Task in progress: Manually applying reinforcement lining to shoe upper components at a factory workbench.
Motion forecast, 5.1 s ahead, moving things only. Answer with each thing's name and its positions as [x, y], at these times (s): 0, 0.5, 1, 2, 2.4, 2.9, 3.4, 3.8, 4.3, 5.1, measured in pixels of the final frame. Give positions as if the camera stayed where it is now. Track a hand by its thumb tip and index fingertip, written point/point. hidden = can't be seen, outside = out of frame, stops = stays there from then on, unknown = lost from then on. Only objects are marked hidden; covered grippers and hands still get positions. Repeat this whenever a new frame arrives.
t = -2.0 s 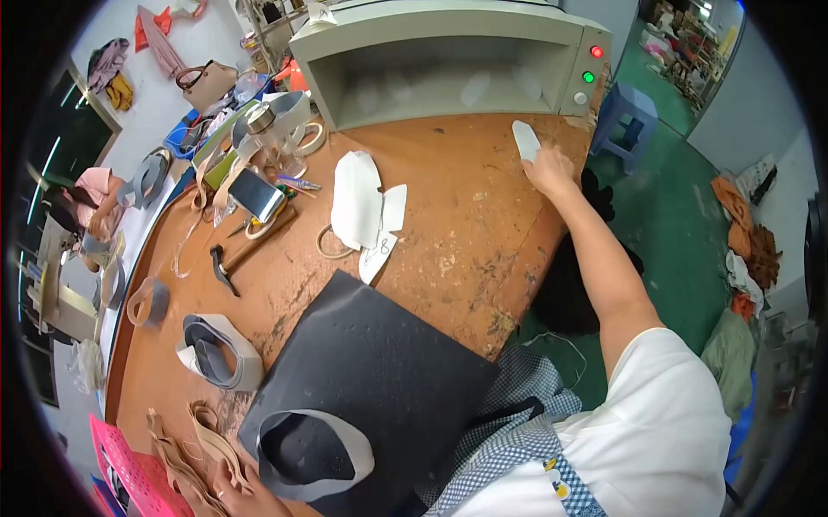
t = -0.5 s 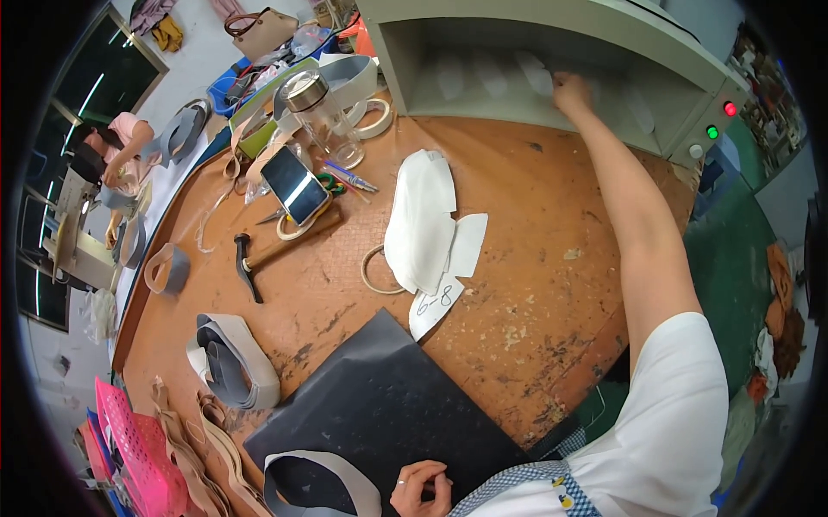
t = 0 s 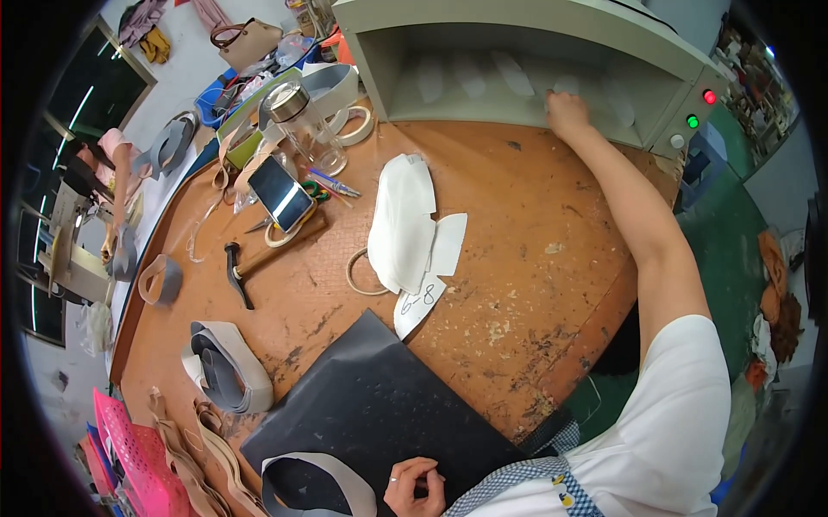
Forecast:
grey shoe upper loop: [320, 489] [320, 489] [320, 489] [320, 489] [309, 474] [310, 484] [301, 490] [295, 488] [295, 497] [306, 455]
white reinforcement lining piece: [565, 85] hidden hidden [399, 465] [403, 457] [377, 457] [351, 468] [342, 476] [354, 481] [306, 460]
left hand: [431, 467]/[433, 463] [431, 467]/[433, 464] [442, 458]/[441, 453] [339, 508]/[327, 495] [370, 506]/[357, 494] [342, 509]/[348, 489] [346, 516]/[340, 498] outside/[334, 499] outside/[343, 501] outside
right hand: [548, 111]/[550, 101] [540, 105]/[539, 106] [550, 84]/[553, 86] [384, 513]/[380, 506] [378, 505]/[366, 488] [358, 509]/[341, 488] [335, 504]/[331, 485] [329, 500]/[324, 485] [328, 497]/[318, 477] [341, 495]/[291, 480]

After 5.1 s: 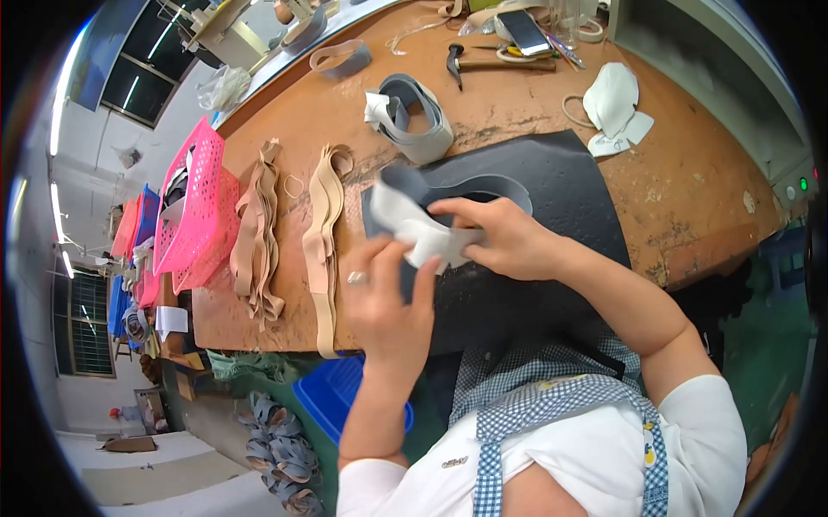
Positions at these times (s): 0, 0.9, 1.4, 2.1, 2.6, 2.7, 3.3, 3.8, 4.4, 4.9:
grey shoe upper loop: [446, 213] [480, 200] [504, 202] [509, 206] [469, 208] [468, 205] [454, 199] [452, 194] [460, 211] [452, 218]
white reinforcement lining piece: [424, 233] [492, 263] [480, 246] [495, 259] [486, 246] [479, 240] [480, 227] [475, 223] [471, 245] [457, 256]
left hand: [421, 254]/[405, 248] [462, 276]/[458, 273] [483, 242]/[466, 228] [480, 243]/[473, 236] [438, 221]/[449, 214] [444, 219]/[456, 212] [487, 240]/[486, 222] [475, 236]/[472, 229] [467, 248]/[465, 231] [446, 244]/[441, 225]
right hand: [472, 254]/[435, 211] [484, 221]/[484, 241] [500, 277]/[495, 268] [505, 278]/[493, 247] [512, 256]/[515, 256] [505, 250]/[512, 250] [477, 200]/[506, 224] [485, 174]/[481, 214] [472, 228]/[485, 242] [481, 276]/[488, 268]

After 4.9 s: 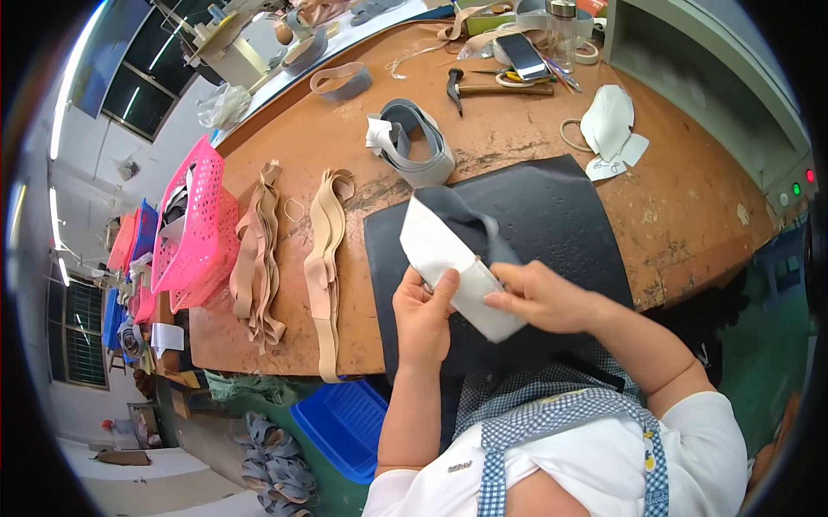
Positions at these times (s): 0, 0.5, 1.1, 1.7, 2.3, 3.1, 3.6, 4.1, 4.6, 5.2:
grey shoe upper loop: [459, 246] [515, 330] [550, 124] [557, 125] stops
grey shoe upper loop: hidden hidden hidden hidden hidden [430, 205] [256, 163] [361, 221] [439, 272] [447, 265]
grey shoe upper loop: hidden hidden hidden hidden hidden [471, 208] [487, 191] [451, 149] stops
bundle of grey shoe uppers: [411, 142] [411, 142] [412, 147] [349, 131] [389, 170] [358, 133] stops
white reinforcement lining piece: [463, 282] [470, 338] [571, 140] stops
left hand: [452, 270]/[447, 251] [474, 376]/[496, 356] [400, 162]/[407, 143] [305, 125]/[308, 120] [367, 97]/[367, 102] [497, 165]/[494, 175] [189, 208]/[198, 173] [294, 177]/[311, 160] [469, 316]/[463, 310] [455, 305]/[461, 297]
right hand: [486, 301]/[493, 293] [581, 308]/[510, 339] [539, 96]/[515, 63] [461, 146]/[459, 136] [440, 183]/[439, 178] [502, 175]/[505, 137] [502, 110]/[495, 122] [522, 166]/[517, 140] [739, 169]/[739, 169] [754, 174]/[754, 176]

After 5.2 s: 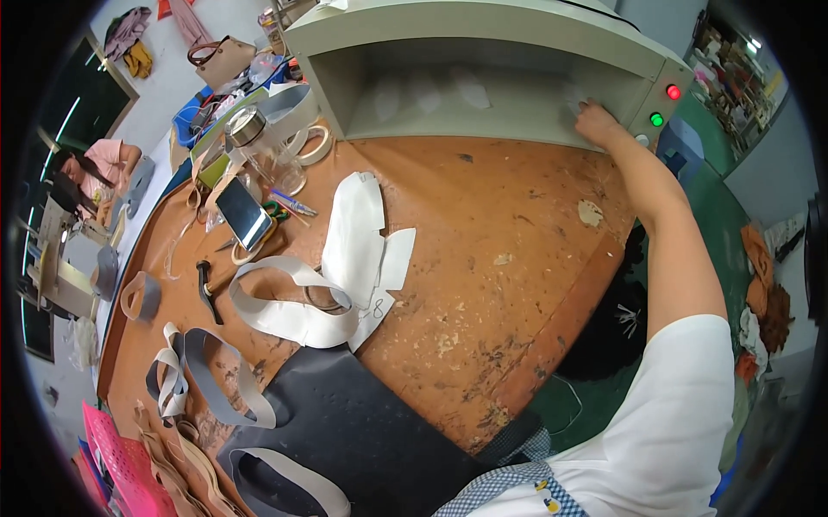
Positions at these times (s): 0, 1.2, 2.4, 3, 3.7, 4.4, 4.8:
grey shoe upper loop: [290, 485] [290, 485] [279, 481] [271, 482] [265, 487] [259, 496] [261, 496]
white reinforcement lining piece: [576, 100] outside outside outside [299, 511] outside outside
left hand: outside [414, 488]/[381, 465] [318, 504]/[320, 493] [305, 510]/[312, 497] outside/[300, 502] outside/[296, 503] outside/[299, 503]
right hand: [589, 130]/[590, 131] [399, 485]/[378, 483] [343, 509]/[326, 488] [321, 511]/[307, 491] [300, 502]/[299, 489] [301, 515]/[296, 503] [296, 509]/[290, 496]

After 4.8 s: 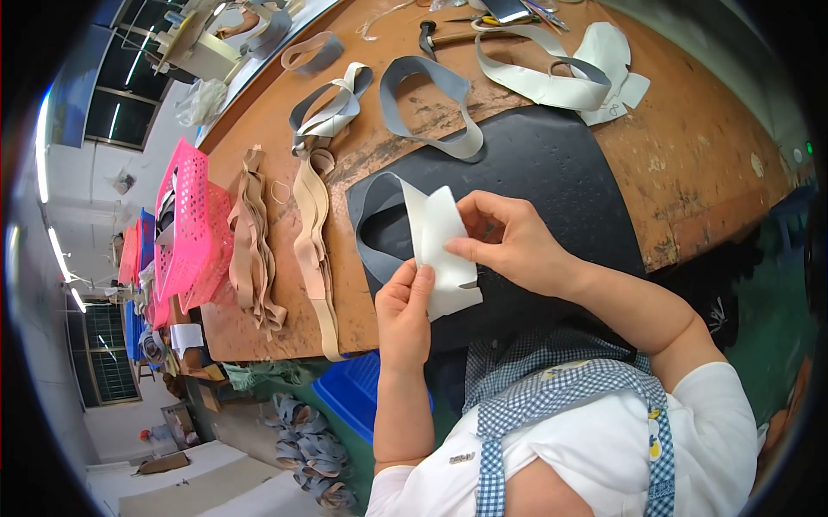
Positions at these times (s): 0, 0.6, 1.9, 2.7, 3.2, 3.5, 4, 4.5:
grey shoe upper loop: [395, 233] [386, 239] [421, 198] [437, 204] [448, 202] [450, 207] [449, 218] [437, 206]
white reinforcement lining piece: [448, 255] [448, 266] [437, 251] [440, 253] [458, 251] [460, 252] [474, 260] [466, 231]
left hand: [425, 267]/[442, 253] [439, 268]/[445, 253] [420, 282]/[419, 288] [427, 263]/[419, 257] [463, 251]/[448, 240] [454, 244]/[450, 241] [453, 245]/[454, 227] [423, 230]/[451, 220]
right hand: [452, 246]/[452, 230] [446, 246]/[449, 234] [475, 251]/[436, 224] [466, 221]/[459, 248] [477, 268]/[470, 261] [480, 266]/[471, 263] [490, 272]/[483, 266] [472, 238]/[483, 243]

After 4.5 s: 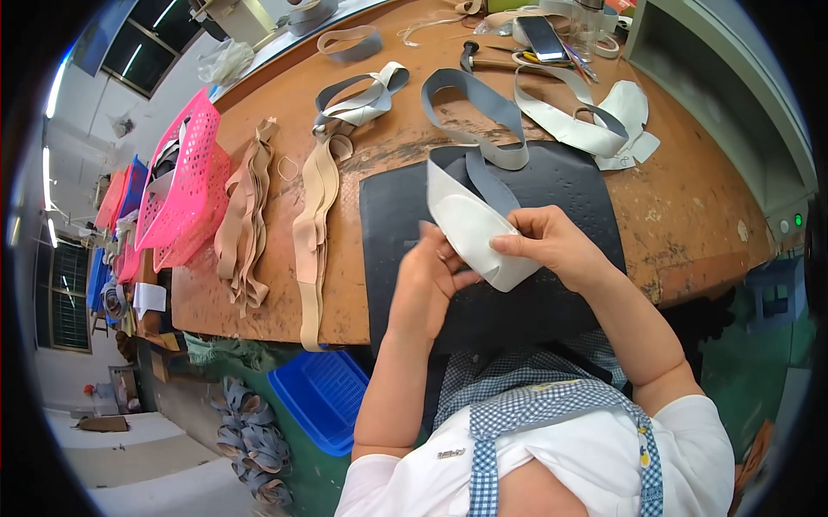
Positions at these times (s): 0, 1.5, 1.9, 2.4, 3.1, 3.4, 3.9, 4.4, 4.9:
grey shoe upper loop: [476, 207] [481, 216] [498, 279] [458, 220] [396, 242] [404, 238] [448, 190] [402, 189] [402, 189]
white reinforcement lining piece: [483, 240] [475, 262] [436, 263] [409, 273] hidden hidden hidden hidden hidden
bunch of beige shoe upper strips: [312, 233] [312, 233] [312, 233] [312, 233] [312, 233] [312, 233] [312, 233] [321, 224] [280, 218]
left hand: [441, 231]/[466, 228] [483, 279]/[479, 266] [447, 314]/[449, 266] [370, 270]/[369, 221] [424, 323]/[450, 306] [439, 341]/[460, 321] [316, 258]/[299, 253] [306, 261]/[303, 260] [233, 194]/[240, 185]
right hand: [492, 246]/[497, 254] [461, 220]/[469, 244] [524, 196]/[513, 182] [548, 196]/[531, 166] [411, 149]/[408, 153] [400, 131]/[411, 148] [399, 116]/[412, 113] [390, 227]/[380, 210] [337, 216]/[332, 243]

